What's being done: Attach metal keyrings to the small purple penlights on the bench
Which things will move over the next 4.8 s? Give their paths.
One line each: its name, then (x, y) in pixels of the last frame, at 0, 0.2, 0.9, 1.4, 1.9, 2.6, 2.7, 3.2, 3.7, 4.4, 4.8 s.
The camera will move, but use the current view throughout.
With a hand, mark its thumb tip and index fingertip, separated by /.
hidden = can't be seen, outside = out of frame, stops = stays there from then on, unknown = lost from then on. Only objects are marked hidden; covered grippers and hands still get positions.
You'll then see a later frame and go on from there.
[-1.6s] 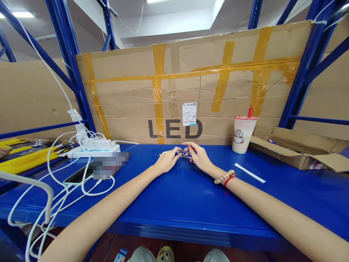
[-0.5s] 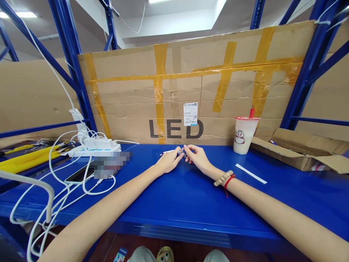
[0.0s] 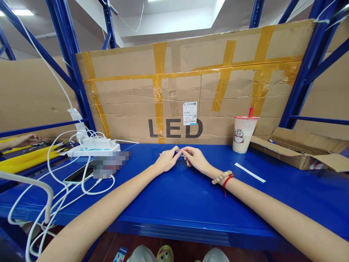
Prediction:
right hand: (181, 150)/(179, 153) (182, 149)/(180, 151) (183, 149)/(178, 146) (183, 149)/(179, 143) (182, 156)/(177, 149) (181, 157)/(180, 158) (181, 157)/(180, 158) (182, 154)/(181, 157) (183, 150)/(181, 153) stops

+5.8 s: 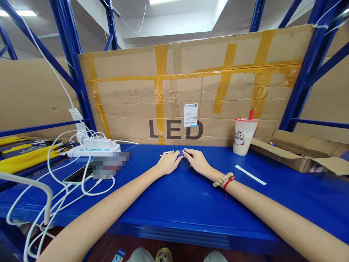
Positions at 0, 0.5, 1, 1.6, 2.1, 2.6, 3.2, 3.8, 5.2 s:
small blue-purple penlight: (179, 156) (178, 156) (175, 153) (170, 148) (175, 150) (176, 151) (177, 152) (173, 149) (172, 149)
left hand: (182, 156)/(181, 157) (183, 155)/(179, 158) (177, 150)/(176, 156) (176, 151)/(174, 151) (180, 152)/(178, 153) unknown

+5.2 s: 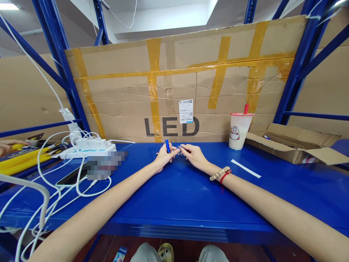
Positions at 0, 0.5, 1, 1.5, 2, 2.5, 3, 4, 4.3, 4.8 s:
left hand: (182, 149)/(172, 148) (183, 151)/(171, 148) (182, 153)/(174, 149) (174, 148)/(168, 146) (181, 152)/(172, 149) (173, 148)/(168, 150) (173, 156)/(169, 153) (174, 150)/(167, 148) (180, 151)/(171, 150) (173, 141)/(174, 149)
right hand: (181, 148)/(179, 152) (181, 147)/(178, 151) (180, 148)/(176, 150) (180, 153)/(177, 157) (179, 154)/(174, 150) (179, 156)/(179, 156) (179, 157)/(179, 158) (178, 157)/(176, 153) (179, 153)/(179, 153) (181, 147)/(181, 148)

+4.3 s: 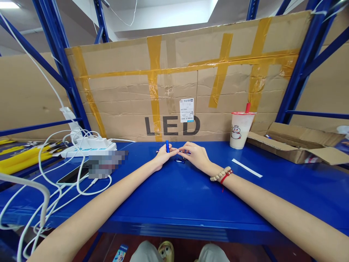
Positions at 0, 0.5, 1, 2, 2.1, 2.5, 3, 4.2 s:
left hand: (181, 150)/(171, 149) (173, 140)/(174, 148) (179, 150)/(181, 149) (178, 147)/(178, 151) stops

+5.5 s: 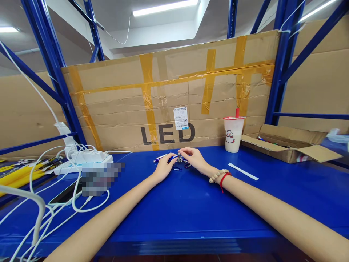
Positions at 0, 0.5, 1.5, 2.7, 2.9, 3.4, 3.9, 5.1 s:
right hand: (179, 151)/(178, 153) (179, 155)/(179, 157) (180, 154)/(180, 159) (180, 158)/(179, 157) (180, 158)/(179, 157) (180, 159)/(179, 158) (179, 158)/(180, 160) (180, 158)/(179, 157)

